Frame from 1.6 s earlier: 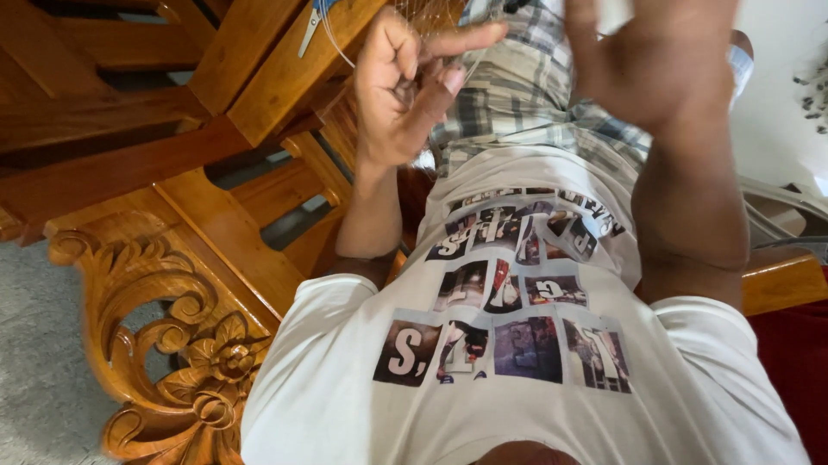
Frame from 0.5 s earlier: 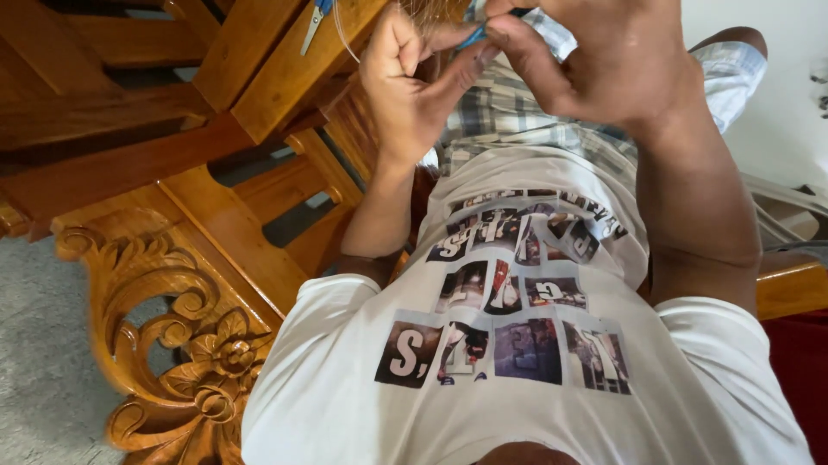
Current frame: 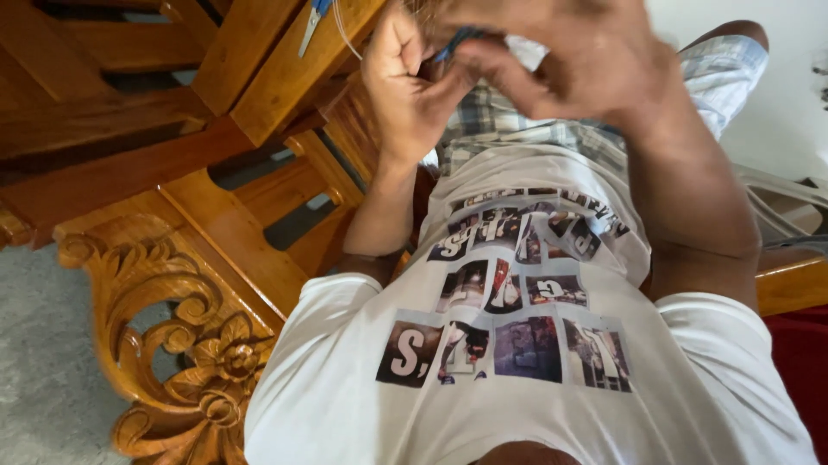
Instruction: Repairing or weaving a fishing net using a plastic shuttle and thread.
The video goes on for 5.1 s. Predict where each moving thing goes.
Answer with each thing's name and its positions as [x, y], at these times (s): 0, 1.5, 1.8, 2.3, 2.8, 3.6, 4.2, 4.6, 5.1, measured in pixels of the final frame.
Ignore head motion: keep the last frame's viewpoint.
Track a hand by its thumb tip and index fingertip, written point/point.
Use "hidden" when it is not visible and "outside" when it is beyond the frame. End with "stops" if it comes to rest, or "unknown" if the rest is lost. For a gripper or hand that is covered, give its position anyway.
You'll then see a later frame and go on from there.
blue plastic netting shuttle: [455, 41] [511, 24] [530, 35] [561, 54] [607, 133] [475, 237] [472, 117] [470, 19] [508, 226]
clear nylon fishing net with line: [424, 15] [451, 42] [448, 43] [436, 8] [437, 22] [429, 29] [436, 16] [446, 12] outside
left hand: [478, 54]/[420, 65] [455, 15]/[420, 50] [461, 31]/[422, 45] [470, 64]/[403, 74] [465, 78]/[403, 86] [460, 84]/[400, 86] [431, 42]/[424, 75] [437, 23]/[440, 48] [485, 36]/[432, 54]
right hand: [472, 44]/[462, 15] [500, 25]/[500, 23] unknown

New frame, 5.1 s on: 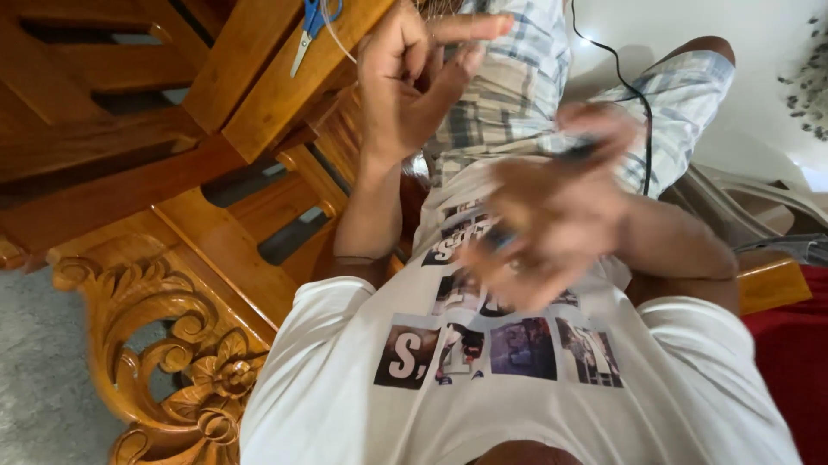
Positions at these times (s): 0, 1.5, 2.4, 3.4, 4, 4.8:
blue plastic netting shuttle: [502, 236] [459, 82] [503, 48] hidden [481, 137] [464, 181]
clear nylon fishing net with line: [437, 13] [440, 27] [418, 22] [431, 40] [434, 45] [426, 46]
left hand: [476, 53]/[425, 71] [460, 97]/[432, 88] [471, 131]/[397, 82] [466, 74]/[415, 85] [474, 88]/[419, 96] [459, 86]/[399, 87]
right hand: [455, 214]/[465, 254] [474, 74]/[463, 68] [467, 40]/[475, 30] [594, 105]/[620, 132] [469, 127]/[465, 105] [447, 145]/[436, 120]

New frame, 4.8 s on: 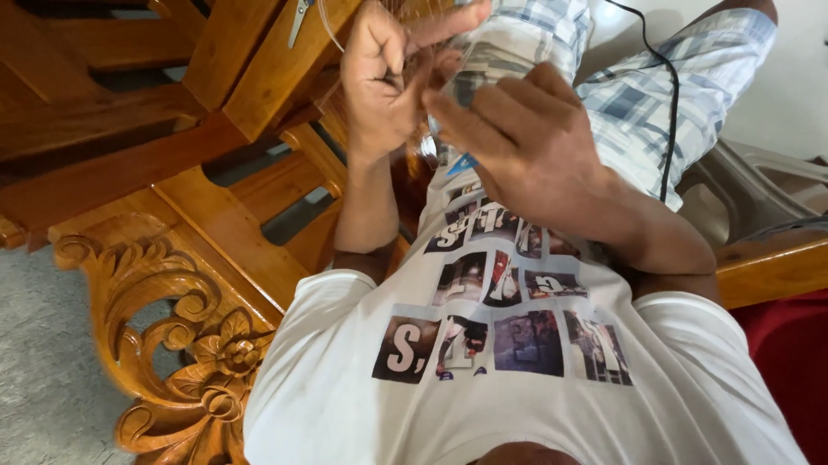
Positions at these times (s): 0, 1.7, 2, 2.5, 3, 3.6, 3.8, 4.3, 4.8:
blue plastic netting shuttle: [463, 163] [445, 50] [393, 249] hidden hidden [441, 87] [444, 78] [452, 52] [460, 23]
clear nylon fishing net with line: [420, 13] [448, 12] outside outside [450, 27] [434, 2] [424, 5] [445, 28] [449, 38]
left hand: [458, 58]/[393, 61] [447, 43]/[446, 50] [474, 49]/[420, 42] [460, 50]/[403, 34] [458, 71]/[423, 46] [467, 94]/[419, 62] [445, 75]/[398, 56] [425, 22]/[436, 49] [424, 18]/[443, 22]
right hand: [444, 124]/[431, 97] [470, 59]/[454, 29] [373, 230]/[366, 264] [438, 197]/[410, 210] [508, 11]/[494, 11] [396, 175]/[399, 191] [405, 280]/[393, 290] [561, 88]/[582, 118] [465, 36]/[485, 32]

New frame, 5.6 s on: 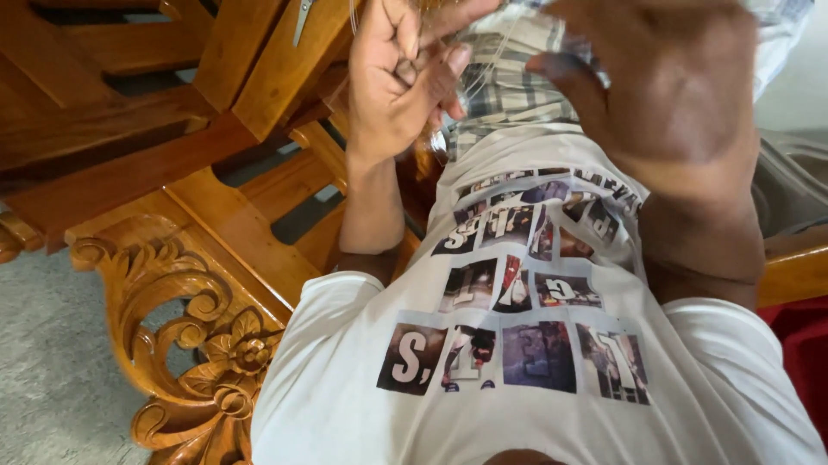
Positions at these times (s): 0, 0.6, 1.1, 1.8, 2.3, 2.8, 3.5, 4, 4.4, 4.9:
blue plastic netting shuttle: [492, 138] [516, 212] [490, 139] [447, 24] [467, 34] [490, 46] hidden hidden [524, 76] [391, 102]
clear nylon fishing net with line: [446, 32] [438, 25] [438, 34] [453, 33] [450, 16] [450, 18] [447, 36] [440, 32] [430, 10] outside
left hand: [464, 52]/[408, 48] [451, 58]/[400, 58] [405, 40]/[422, 54] [432, 42]/[447, 21] [419, 23]/[433, 46] [429, 36]/[441, 49] [448, 40]/[417, 49] [431, 51]/[387, 49] [432, 60]/[387, 15] [449, 50]/[432, 19]
right hand: [533, 66]/[543, 14] [469, 175]/[425, 159] unknown

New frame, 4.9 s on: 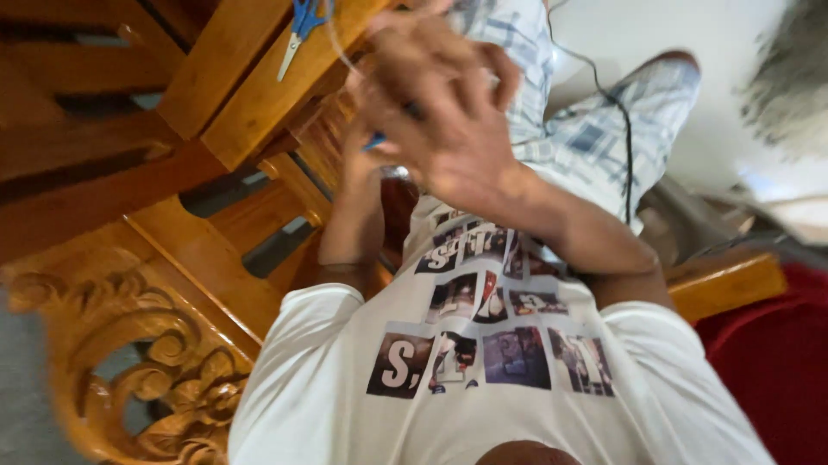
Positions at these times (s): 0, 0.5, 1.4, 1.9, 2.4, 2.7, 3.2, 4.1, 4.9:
blue plastic netting shuttle: [386, 133] [279, 130] [298, 167] [352, 173] [347, 158] [346, 153] [356, 147] [370, 173] [367, 178]
clear nylon fishing net with line: [375, 26] [377, 29] [370, 68] [380, 63] [381, 58] [389, 54] [391, 40] [387, 63] [384, 72]
small metal nail clipper: hidden hidden [391, 155] [484, 94] [452, 206] [491, 74] [467, 197] [442, 132] [412, 99]
left hand: [425, 97]/[410, 70] [309, 85]/[313, 62] [367, 101]/[322, 99] [406, 97]/[365, 104] [414, 133]/[361, 102] [378, 139]/[376, 104] [425, 98]/[372, 97] [414, 195]/[371, 128] [409, 200]/[376, 131]
right hand: [357, 158]/[352, 86] [400, 40]/[403, 61] [407, 171]/[384, 164] [426, 80]/[431, 76] [410, 177]/[418, 165] [441, 97]/[454, 71] [430, 165]/[422, 162] [414, 141]/[411, 126] [410, 94]/[414, 84]

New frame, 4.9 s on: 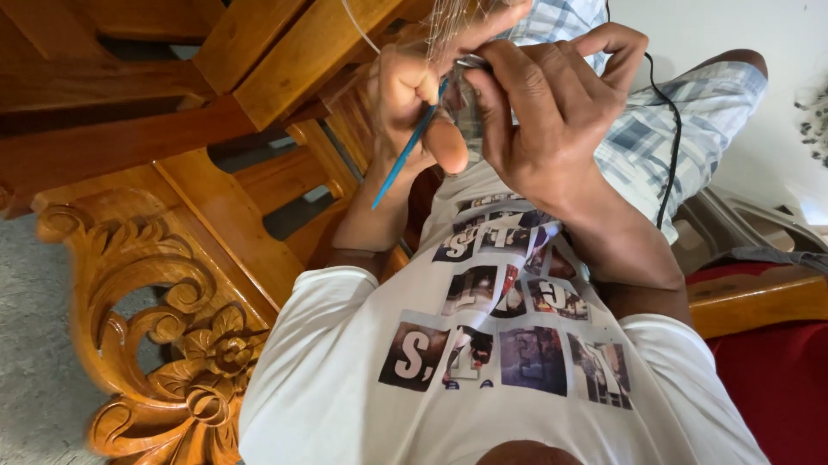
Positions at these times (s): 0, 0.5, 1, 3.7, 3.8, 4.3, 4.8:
blue plastic netting shuttle: [409, 146] [406, 136] outside hidden hidden hidden outside
clear nylon fishing net with line: [446, 26] [448, 20] outside hidden hidden outside outside
left hand: [454, 176]/[422, 95] [447, 163]/[429, 84] outside outside outside [582, 4]/outside unknown
right hand: [472, 55]/[479, 44] [474, 41]/[483, 23] [455, 91]/[438, 81] outside outside outside outside

